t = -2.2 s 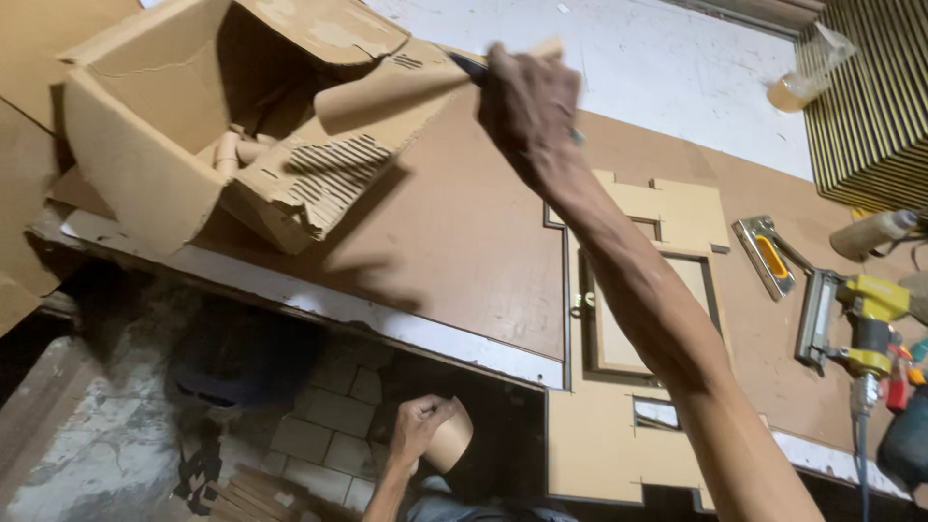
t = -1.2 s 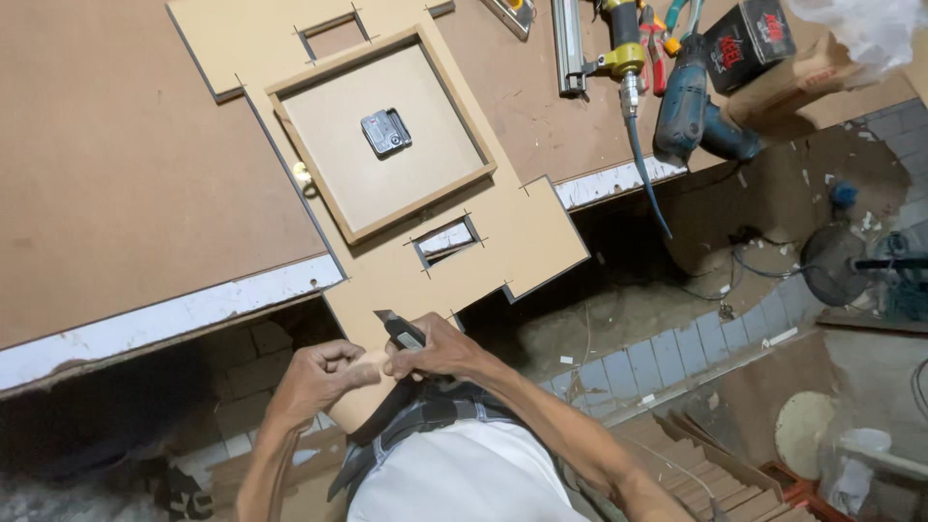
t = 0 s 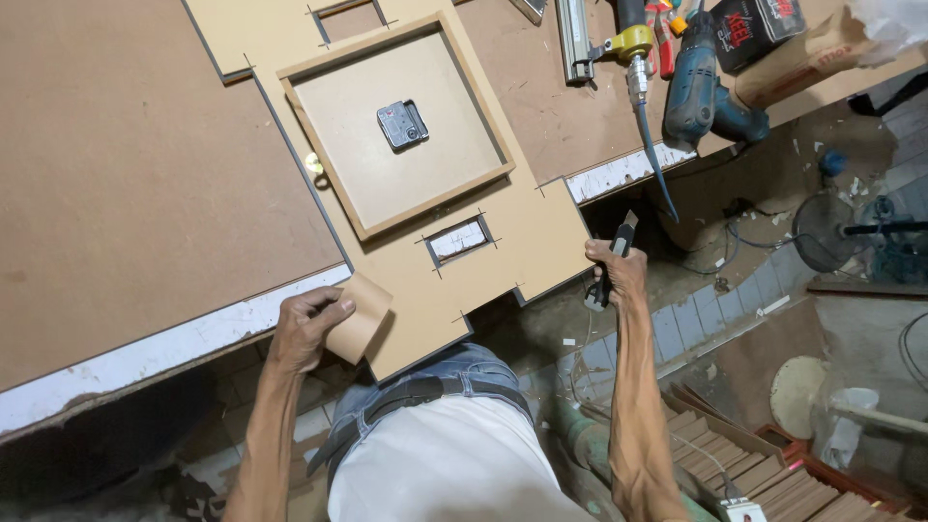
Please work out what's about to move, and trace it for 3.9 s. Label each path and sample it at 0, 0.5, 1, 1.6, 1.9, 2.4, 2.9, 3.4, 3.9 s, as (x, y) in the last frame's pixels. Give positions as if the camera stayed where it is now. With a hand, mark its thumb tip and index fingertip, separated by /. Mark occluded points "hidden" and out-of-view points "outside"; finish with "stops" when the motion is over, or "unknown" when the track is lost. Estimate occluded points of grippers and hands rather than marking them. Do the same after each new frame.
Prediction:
black utility knife: (615, 257) (447, 315) (516, 301) (546, 245) (553, 241) (400, 369) (439, 412) (474, 304) (169, 153)
roll of brown paper tape: (357, 320) (390, 369) (357, 399) (343, 369) (347, 366) (364, 365) (367, 366) (366, 362) (331, 365)
curled brown paper strip: hidden hidden hidden hidden hidden (449, 311) (449, 311) (495, 322) outside
left hand: (357, 300)/(362, 297) (391, 346)/(390, 347) (375, 380)/(371, 372) (364, 338)/(356, 345) (369, 336)/(359, 338) (377, 333)/(368, 334) (381, 335)/(374, 337) (385, 333)/(375, 335) (347, 330)/(348, 329)
right hand: (584, 238)/(587, 236) (427, 328)/(430, 320) (485, 311)/(492, 311) (517, 254)/(533, 252) (521, 253)/(544, 252) (401, 380)/(394, 332) (439, 409)/(425, 356) (455, 317)/(473, 308) (123, 194)/(113, 148)

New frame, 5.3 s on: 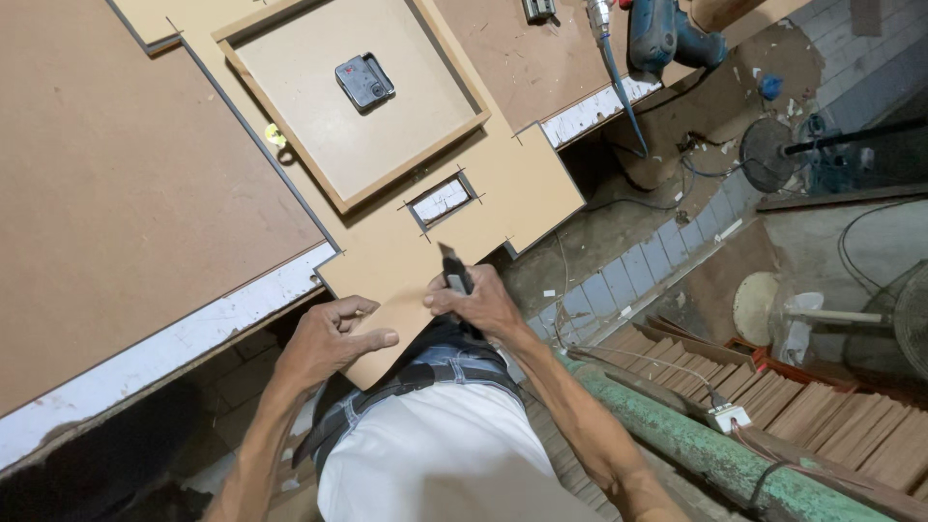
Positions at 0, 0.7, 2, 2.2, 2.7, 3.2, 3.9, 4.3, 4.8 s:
black utility knife: (457, 277) (528, 200) (405, 363) (457, 331) (452, 187) (486, 223) (532, 272) (652, 389) (402, 304)
roll of brown paper tape: (373, 352) (330, 351) (355, 349) (353, 349) (303, 357) (252, 411) hidden hidden hidden
curled brown paper strip: hidden hidden (441, 263) (441, 263) (406, 197) hidden hidden hidden hidden
left hand: (392, 337)/(379, 324) (356, 311)/(341, 312) (368, 306)/(359, 308) (369, 305)/(361, 309) (306, 315)/(312, 321) (234, 378)/(245, 374) (534, 306)/(539, 293) (653, 379)/(663, 369) (434, 308)/(433, 285)
right hand: (428, 297)/(433, 294) (502, 211)/(512, 212) (414, 368)/(389, 323) (451, 346)/(439, 289) (434, 197)/(432, 178) unknown

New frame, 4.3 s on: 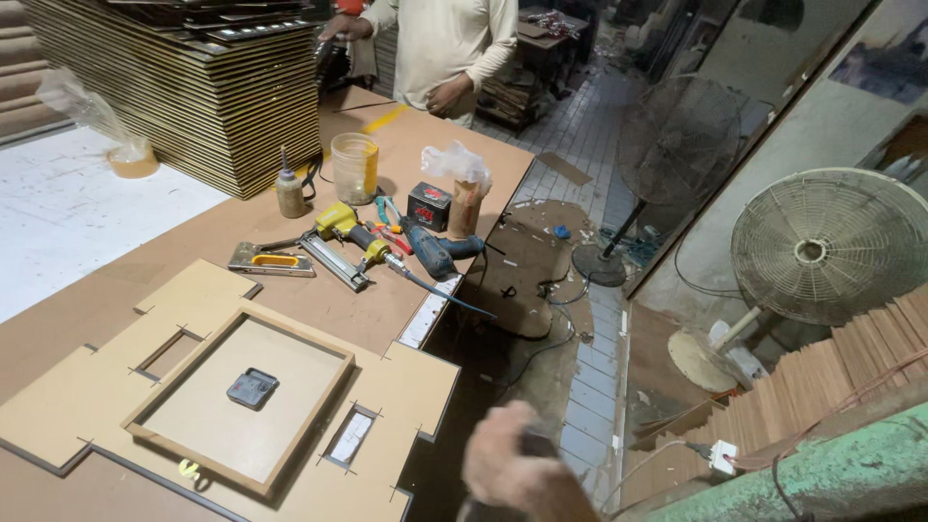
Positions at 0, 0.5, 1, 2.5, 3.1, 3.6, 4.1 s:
black utility knife: (525, 452) outside (413, 491) (396, 481) outside (406, 519) outside
curled brown paper strip: hidden hidden hidden hidden (370, 500) (357, 500) outside
left hand: (542, 452)/(537, 439) outside outside outside outside outside outside
right hand: (498, 471)/(497, 468) outside outside/(401, 521) (400, 495)/(383, 468) outside outside/(373, 491) outside

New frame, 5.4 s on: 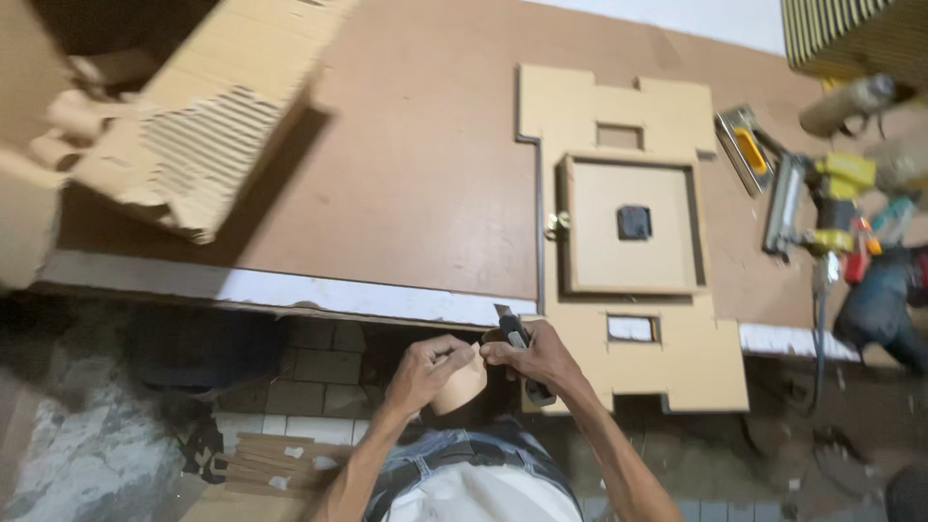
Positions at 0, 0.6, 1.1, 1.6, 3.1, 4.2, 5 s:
black utility knife: (518, 338) (629, 394) (689, 373) (666, 387) (664, 296) (547, 401) (688, 381)
roll of brown paper tape: (460, 381) (479, 409) (466, 388) (474, 391) (461, 398) (488, 417) (464, 392)
left hand: (474, 349)/(475, 353) (512, 401)/(503, 393) (509, 370)/(487, 371) (519, 372)/(499, 366) (496, 367)/(485, 368) (514, 395)/(509, 397) (508, 373)/(485, 375)
right hand: (482, 341)/(482, 341) (604, 394)/(601, 393) (667, 367)/(671, 374) (640, 384)/(651, 374) (643, 301)/(652, 276) (520, 406)/(520, 407) (661, 371)/(675, 386)

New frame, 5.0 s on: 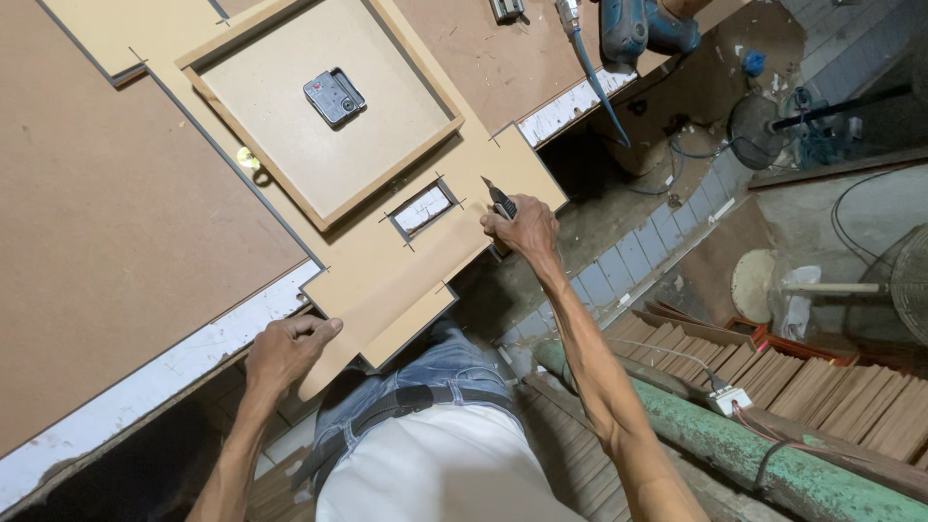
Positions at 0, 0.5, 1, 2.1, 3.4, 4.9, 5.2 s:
black utility knife: (502, 203) (467, 240) (375, 347) (241, 290) (406, 286) (378, 339) (379, 340)
roll of brown paper tape: (320, 370) (329, 363) (340, 361) (290, 366) (343, 368) (344, 358) (347, 356)
curled brown paper strip: hidden hidden (405, 275) (211, 285) hidden hidden hidden
left hand: (346, 321)/(334, 334) (349, 317)/(336, 323) (356, 314)/(345, 318) (310, 318)/(301, 323) (352, 343)/(347, 332) (357, 314)/(342, 321) (359, 312)/(345, 316)
right hand: (473, 213)/(496, 214) (456, 257)/(456, 225) (379, 353)/(359, 315) (233, 300)/(192, 271) (383, 308)/(387, 303) (377, 350)/(357, 309) (381, 349)/(361, 309)

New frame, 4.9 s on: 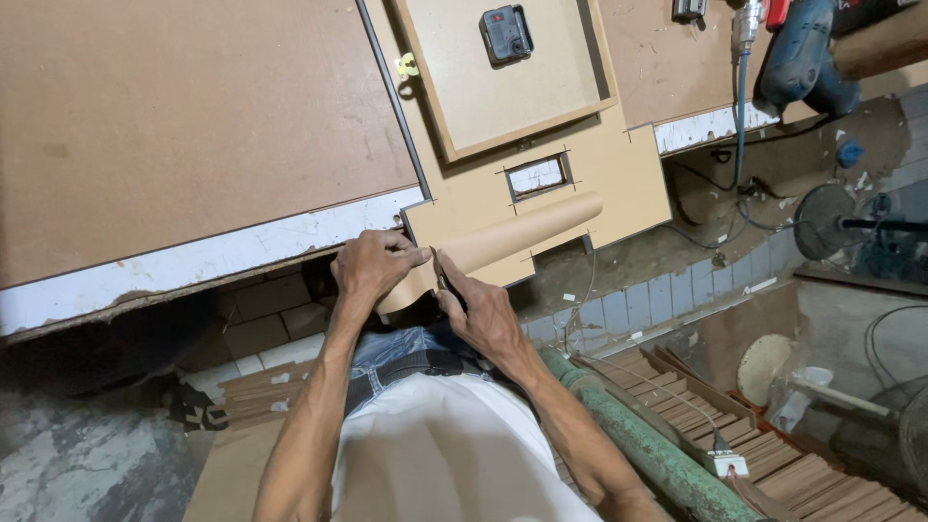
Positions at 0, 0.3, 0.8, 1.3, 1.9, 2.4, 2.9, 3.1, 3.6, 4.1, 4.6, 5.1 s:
black utility knife: (450, 286) (448, 287) (504, 249) outside (340, 236) (525, 257) (611, 206) (616, 207) (455, 310) (453, 277) (468, 332) (535, 210)
roll of brown paper tape: (405, 291) (406, 291) (405, 288) (319, 307) (332, 320) (401, 319) (367, 294) (372, 293) (390, 292) (403, 289) (406, 292) (392, 294)
curled brown paper strip: (518, 233) (518, 233) (522, 236) outside hidden hidden hidden hidden hidden hidden hidden hidden
curled brown paper strip: hidden hidden hidden hidden hidden hidden hidden hidden hidden (518, 237) (518, 237) (524, 208)
left hand: (432, 255)/(412, 257) (433, 254)/(415, 253) (434, 255)/(418, 256) (333, 265)/(328, 261) (324, 284)/(329, 283) (427, 304)/(422, 287) (406, 260)/(386, 272) (409, 261)/(389, 269) (422, 260)/(407, 262) (430, 255)/(416, 255) (431, 260)/(420, 260) (414, 259)/(405, 264)
right hand: (445, 295)/(441, 250) (446, 295)/(442, 252) (509, 263)/(512, 223) outside (313, 265)/(308, 250) (496, 260)/(497, 259) (584, 199)/(589, 206) (584, 201)/(594, 210) (448, 322)/(449, 295) (445, 289)/(448, 247) (460, 326)/(454, 284) (525, 212)/(529, 189)

